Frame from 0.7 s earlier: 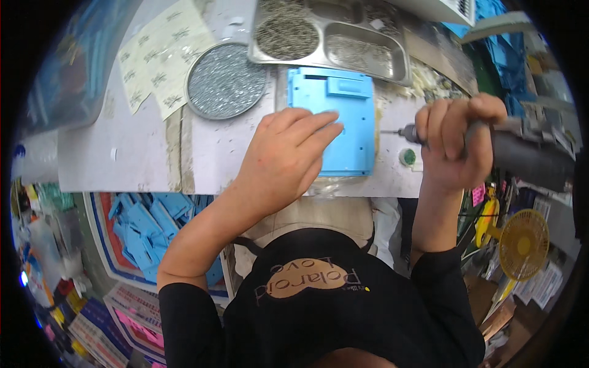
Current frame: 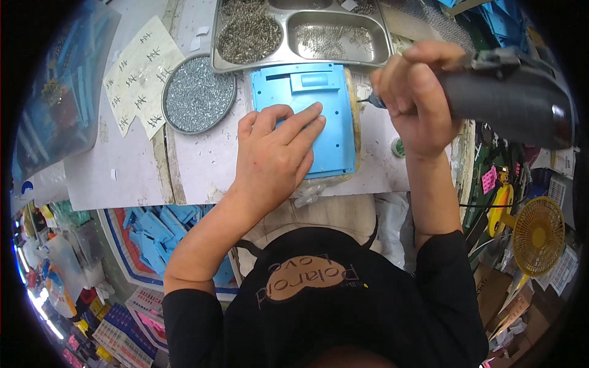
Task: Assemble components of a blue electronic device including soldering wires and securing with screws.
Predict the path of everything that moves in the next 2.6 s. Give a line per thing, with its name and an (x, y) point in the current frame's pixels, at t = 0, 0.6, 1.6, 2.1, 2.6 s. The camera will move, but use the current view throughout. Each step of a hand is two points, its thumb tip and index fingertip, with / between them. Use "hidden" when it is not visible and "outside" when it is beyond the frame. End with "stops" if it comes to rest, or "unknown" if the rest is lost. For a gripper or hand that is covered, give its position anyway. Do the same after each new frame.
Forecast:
dark grey electric screwdriver: (483, 98) (483, 156) (504, 57) (509, 48) hidden
closed blue plastic device case: (306, 120) (308, 126) outside outside hidden
open blue housing with brown circuit board: hidden hidden outside outside (231, 92)
left hand: (303, 149)/(320, 121) (306, 107)/(300, 77) (159, 3)/(155, 4) outside (230, 186)/(221, 171)
right hand: (426, 77)/(413, 50) (425, 141)/(424, 108) (474, 66)/(468, 22) (486, 80)/(515, 60) (351, 63)/(280, 67)

